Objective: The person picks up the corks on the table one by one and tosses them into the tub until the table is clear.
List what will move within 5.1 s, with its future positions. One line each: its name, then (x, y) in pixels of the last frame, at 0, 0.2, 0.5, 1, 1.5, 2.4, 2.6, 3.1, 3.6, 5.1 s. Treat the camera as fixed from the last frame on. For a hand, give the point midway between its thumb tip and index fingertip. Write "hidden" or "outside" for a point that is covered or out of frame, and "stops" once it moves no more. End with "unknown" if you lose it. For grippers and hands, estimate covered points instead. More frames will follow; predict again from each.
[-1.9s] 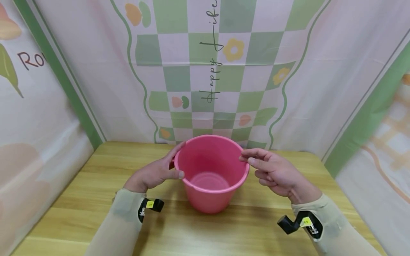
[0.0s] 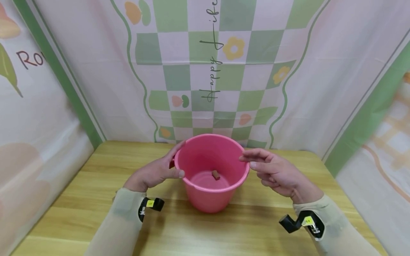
right hand: (256, 158) (267, 156) (276, 155) (288, 165) (300, 172) (314, 185) (315, 187) (315, 192) unknown

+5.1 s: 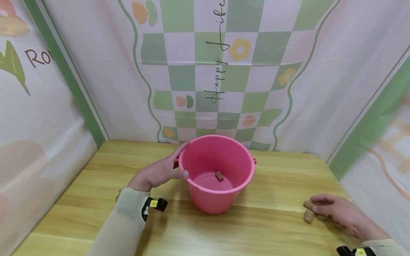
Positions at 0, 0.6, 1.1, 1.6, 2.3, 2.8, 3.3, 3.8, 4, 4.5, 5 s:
brown cork: (309, 206) (309, 203) (314, 193) (314, 189) (306, 179) (296, 170) (285, 163) (271, 160) (265, 160) (248, 163) (243, 160)
right hand: (319, 203) (318, 202) (324, 193) (325, 188) (318, 180) (308, 171) (297, 162) (282, 159) (276, 159) (259, 162) (253, 159)

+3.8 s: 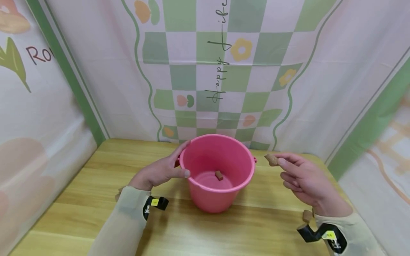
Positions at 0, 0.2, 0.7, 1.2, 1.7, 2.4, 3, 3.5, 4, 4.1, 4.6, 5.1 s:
brown cork: (272, 159) (266, 160) (249, 162) (244, 159) (241, 158) (240, 158) hidden hidden (210, 183) stops
right hand: (283, 158) (277, 159) (260, 161) (254, 159) (252, 158) (252, 158) (252, 156) (252, 156) (253, 155) (253, 155) (263, 158) (276, 160)

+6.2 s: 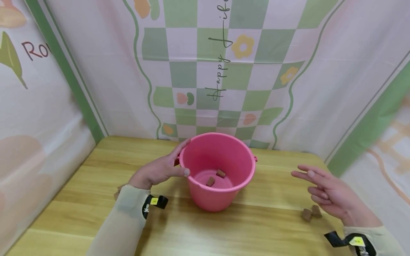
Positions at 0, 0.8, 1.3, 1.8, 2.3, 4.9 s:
right hand: (313, 170) (319, 188) (325, 192) (329, 196) (323, 201) unknown

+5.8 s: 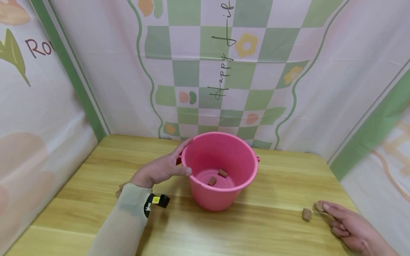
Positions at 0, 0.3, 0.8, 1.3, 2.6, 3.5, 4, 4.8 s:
brown cork: (319, 207) (320, 205) (317, 199) (310, 194) (283, 170) (271, 161) (258, 160) (251, 158)
right hand: (331, 204) (331, 204) (328, 198) (322, 195) (295, 170) (283, 159) (269, 157) (260, 155)

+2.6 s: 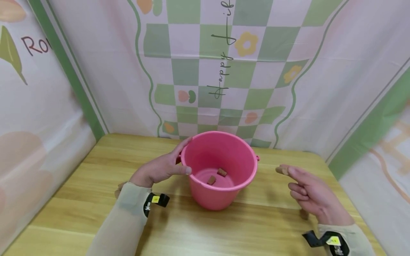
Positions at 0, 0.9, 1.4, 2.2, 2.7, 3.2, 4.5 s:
brown cork: (283, 169) (271, 160) (258, 160) (250, 157) (248, 158) (224, 186) hidden
right hand: (294, 169) (282, 158) (268, 157) (260, 154) (257, 155) (256, 155) (264, 154)

